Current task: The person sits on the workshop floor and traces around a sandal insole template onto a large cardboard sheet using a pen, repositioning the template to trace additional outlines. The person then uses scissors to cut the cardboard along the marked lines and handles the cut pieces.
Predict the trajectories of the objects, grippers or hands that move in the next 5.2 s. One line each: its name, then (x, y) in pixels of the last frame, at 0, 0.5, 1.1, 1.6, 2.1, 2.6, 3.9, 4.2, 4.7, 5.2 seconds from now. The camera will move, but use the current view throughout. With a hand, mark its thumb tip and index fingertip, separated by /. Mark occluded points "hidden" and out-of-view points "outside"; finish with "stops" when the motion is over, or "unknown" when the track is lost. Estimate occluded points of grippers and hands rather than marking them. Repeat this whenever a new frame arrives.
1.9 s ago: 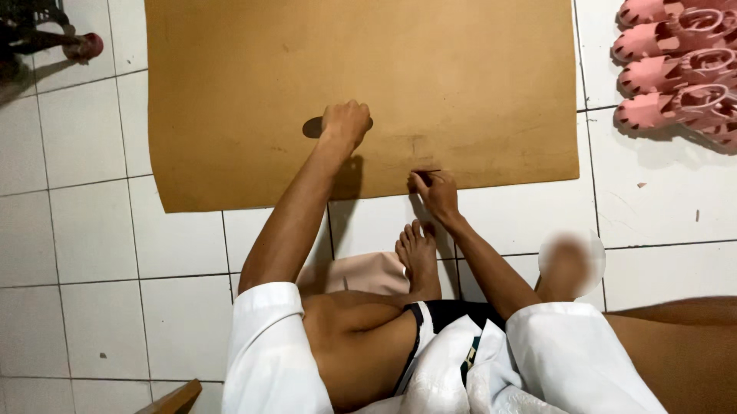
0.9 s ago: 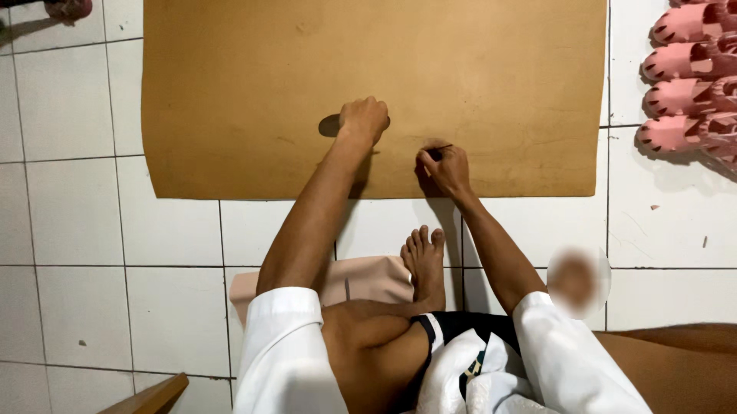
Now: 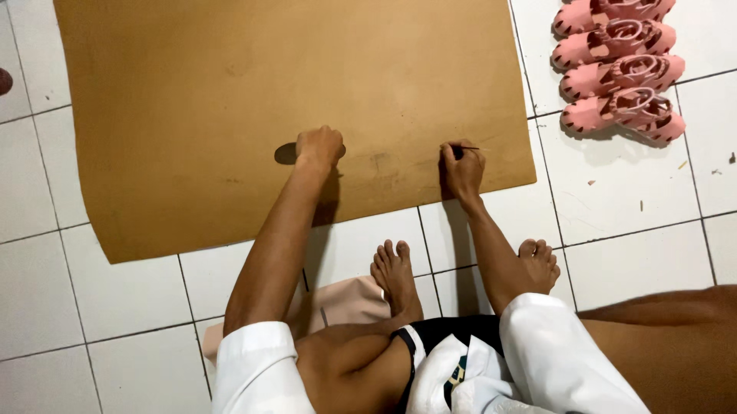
cardboard insole template: (309, 152) (312, 153) (336, 146) (335, 124) (340, 131) (341, 136) (351, 127) (378, 121) (391, 74) (330, 88)
thin dark pen: (463, 147) (460, 123) (442, 64) (451, 39) (445, 22) outside (395, 224) (431, 210) (370, 203) (398, 151)
left hand: (333, 144)/(332, 147) (337, 144)/(336, 147) (357, 147)/(352, 145) (355, 121)/(348, 99) (354, 134)/(351, 112) (355, 138)/(353, 120) (366, 133)/(358, 127) (381, 123)/(381, 123) (386, 85)/(387, 75) (313, 82)/(309, 84)
right hand: (444, 146)/(447, 149) (442, 121)/(444, 123) (426, 63)/(428, 66) (428, 42)/(432, 45) (427, 23)/(429, 30) outside (397, 220)/(394, 220) (445, 188)/(431, 202) (376, 191)/(391, 169) (395, 140)/(418, 119)

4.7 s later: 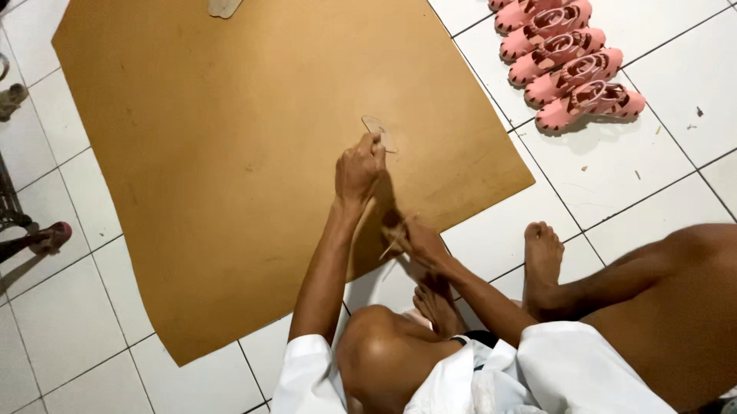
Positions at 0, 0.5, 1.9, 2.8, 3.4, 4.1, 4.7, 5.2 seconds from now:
cardboard insole template: (378, 136) (328, 158) (339, 180) outside (353, 10) (339, 45) (392, 99) (522, 173)
thin dark pen: (390, 245) (401, 193) (362, 114) (347, 58) (338, 24) (353, 56) (389, 129) (481, 202)
stack of cardboard insole templates: (225, 5) (225, 5) (225, 5) (225, 5) (247, 16) (327, 26) (387, 87) (520, 157)
left hand: (377, 146)/(375, 137) (313, 158)/(310, 160) (334, 191)/(322, 188) (286, 32)/(273, 31) (254, 28)/(219, 15) (341, 36)/(348, 52) (384, 105)/(388, 93) (502, 168)/(503, 179)
right hand: (393, 233)/(400, 210) (395, 184)/(410, 161) (353, 110)/(351, 83) outside (349, 18)/(352, 23) (340, 44)/(346, 40) (391, 109)/(396, 112) (482, 192)/(495, 195)

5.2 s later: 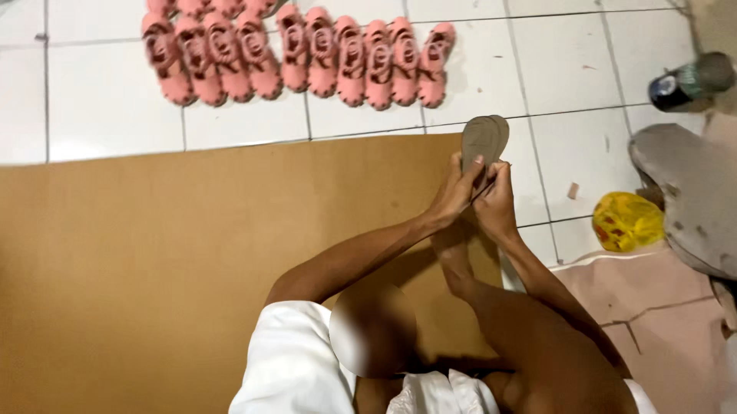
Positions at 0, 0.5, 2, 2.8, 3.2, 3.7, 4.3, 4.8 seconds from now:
cardboard insole template: (480, 146) (434, 170) (306, 310) outside outside hidden hidden hidden
thin dark pen: (485, 190) (435, 207) (287, 281) outside outside hidden hidden hidden
stack of cardboard insole templates: (486, 144) (439, 168) (308, 310) outside outside hidden hidden hidden
left hand: (477, 161)/(475, 163) (446, 164)/(445, 161) (297, 286)/(276, 269) outside outside unknown
right hand: (473, 185)/(486, 175) (429, 202)/(445, 187) (314, 282)/(279, 260) outside outside unknown

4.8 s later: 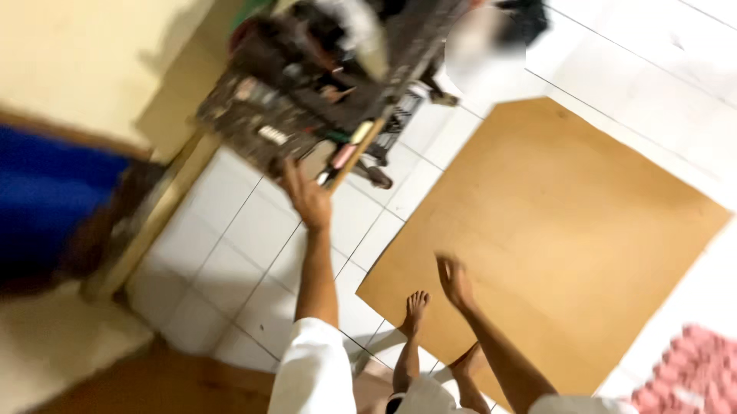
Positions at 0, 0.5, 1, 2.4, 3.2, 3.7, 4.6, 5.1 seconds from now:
left hand: (309, 178)/(301, 162) (383, 236)/(372, 216) outside (625, 282)/(636, 269) (648, 103)/(659, 101) (477, 91)/(466, 90) (556, 87)/(549, 84) (729, 137)/(728, 136)
right hand: (436, 258)/(438, 248) (496, 368)/(509, 358) (509, 332)/(531, 312) (563, 231)/(576, 204) (577, 122)/(590, 109) (573, 116)/(581, 112) (579, 139)/(582, 131) outside

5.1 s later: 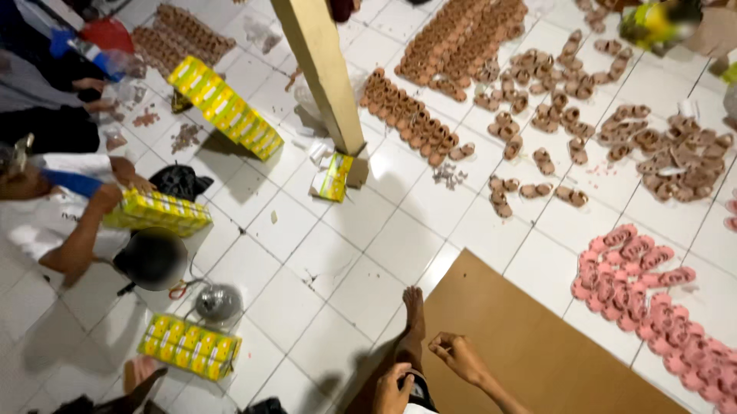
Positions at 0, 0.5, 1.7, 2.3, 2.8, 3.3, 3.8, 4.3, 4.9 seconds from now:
left hand: (413, 374)/(409, 363) (417, 145)/(414, 137) outside outside outside outside outside outside outside
right hand: (432, 346)/(434, 348) (496, 170)/(496, 172) outside outside outside outside outside outside outside

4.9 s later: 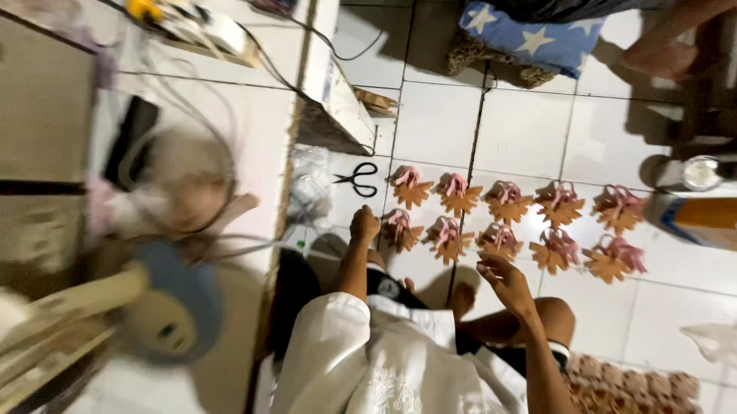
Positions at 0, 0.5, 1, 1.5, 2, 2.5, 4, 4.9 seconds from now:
large black scissors: (358, 179) (358, 180) (363, 182) (610, 330) outside hidden hidden hidden
left hand: (377, 214)/(369, 208) (367, 182)/(361, 174) (364, 180)/(360, 172) (563, 332)/(600, 312) outside outside unknown
right hand: (481, 268)/(483, 258) (456, 249)/(460, 237) (450, 246)/(451, 236) (615, 316)/(586, 302) outside outside unknown

